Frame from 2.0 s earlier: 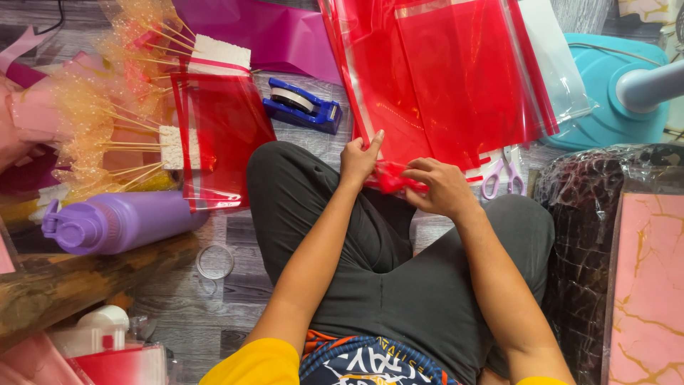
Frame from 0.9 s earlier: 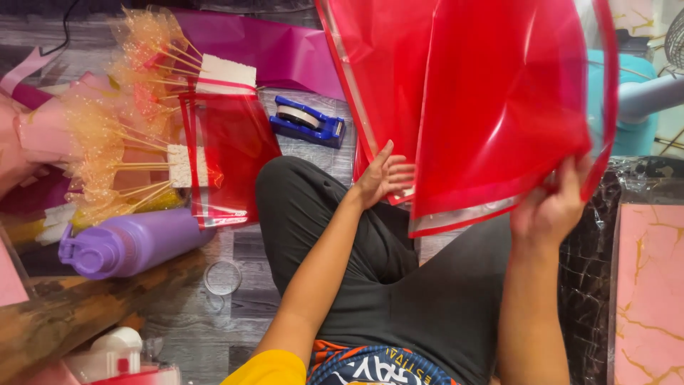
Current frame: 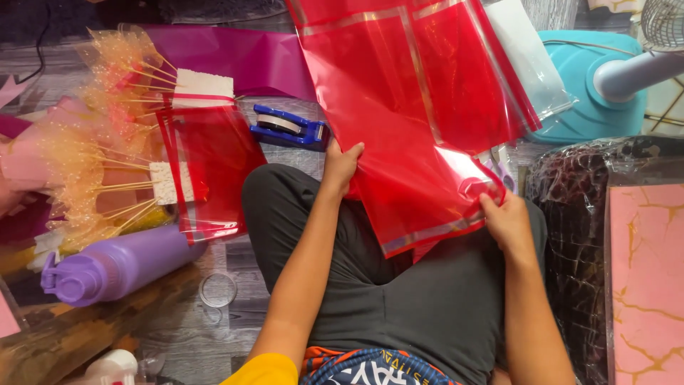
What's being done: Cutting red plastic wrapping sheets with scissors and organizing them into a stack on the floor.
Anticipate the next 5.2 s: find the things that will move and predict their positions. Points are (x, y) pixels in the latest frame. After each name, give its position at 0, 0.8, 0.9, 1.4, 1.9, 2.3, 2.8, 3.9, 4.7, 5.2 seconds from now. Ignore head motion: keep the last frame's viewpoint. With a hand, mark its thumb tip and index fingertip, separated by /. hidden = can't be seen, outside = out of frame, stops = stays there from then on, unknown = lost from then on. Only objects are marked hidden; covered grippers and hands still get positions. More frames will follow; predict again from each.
large red plastic wrapping sheet: (390, 123) (396, 108) (398, 109) (428, 108) (392, 82) (390, 77) (398, 76) (364, 83) (371, 82) (370, 86)
left hand: (366, 141)/(358, 133) (375, 143)/(365, 142) (374, 139)/(365, 140) (366, 108)/(363, 118) (358, 113)/(356, 116) (363, 113)/(359, 118) (380, 123)/(371, 133) (388, 124)/(383, 131) (366, 123)/(383, 129) (380, 134)/(386, 145)
right hand: (478, 195)/(478, 199) (456, 198)/(461, 199) (461, 207)/(467, 208) (513, 181)/(513, 150) (509, 119)/(493, 121) (509, 135)/(509, 136) (511, 100)/(525, 80) (394, 129)/(389, 111) (387, 138)/(382, 121) (385, 144)/(381, 127)

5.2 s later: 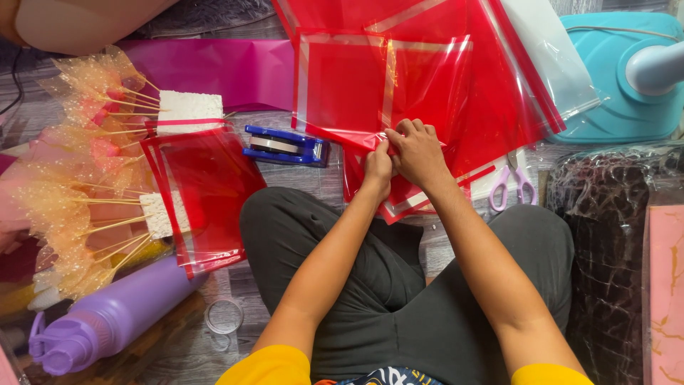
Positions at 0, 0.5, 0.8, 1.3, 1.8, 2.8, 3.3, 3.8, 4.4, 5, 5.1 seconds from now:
lilac-handled scissors: (511, 178) (511, 178) (511, 178) (511, 178) (511, 178) (536, 194) (499, 196) (500, 190) (489, 168) (491, 165) (491, 161)
left hand: (387, 139)/(394, 150) (383, 132)/(394, 133) (385, 136)/(396, 137) (431, 139)/(437, 136) (424, 143)/(440, 128) (425, 145)/(446, 127) (426, 145)/(449, 126) (435, 148)/(450, 127) (437, 149)/(453, 132) stops
right hand: (393, 154)/(389, 136) (460, 127)/(469, 131) (444, 133)/(454, 131) (449, 128)/(462, 120) (475, 148)/(493, 138) (513, 223)/(537, 209) (487, 228)/(520, 213) (485, 223)/(516, 212) (471, 197)/(501, 186) (479, 195)/(502, 188) (478, 191)/(501, 184)

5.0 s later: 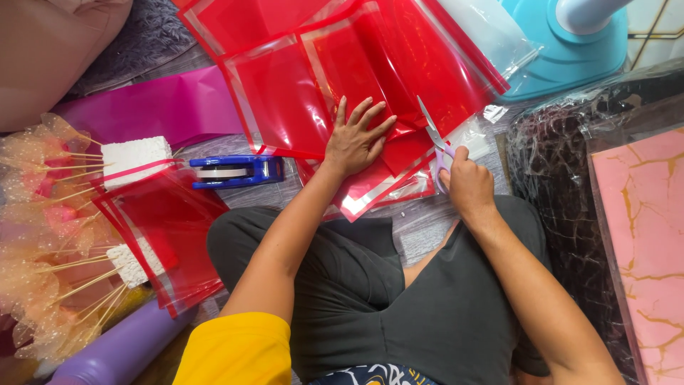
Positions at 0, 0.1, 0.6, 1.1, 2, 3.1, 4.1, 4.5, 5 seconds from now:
large red plastic wrapping sheet: (312, 89) (312, 89) (316, 86) (315, 87) (299, 70) (283, 134) stops
small red plastic wrapping piece: hidden hidden hidden hidden hidden (366, 78) (348, 146) (152, 211) (147, 212)
lilac-handled scissors: (439, 143) (438, 139) (432, 131) (435, 130) (408, 43) (439, 117) (439, 145) (434, 146) (439, 143)
left hand: (385, 139)/(397, 120) (385, 139)/(396, 119) (384, 139)/(397, 119) (385, 140)/(397, 120) (384, 139)/(396, 117) (361, 128)/(377, 110) (322, 168)/(323, 167) (129, 245)/(131, 254) (108, 256)/(111, 255)
right hand: (441, 174)/(460, 163) (439, 170)/(458, 159) (432, 165)/(454, 151) (435, 162)/(454, 146) (415, 77)/(433, 60) (407, 142)/(421, 111) (399, 184)/(382, 136) (400, 169)/(399, 125) (400, 165)/(399, 127)

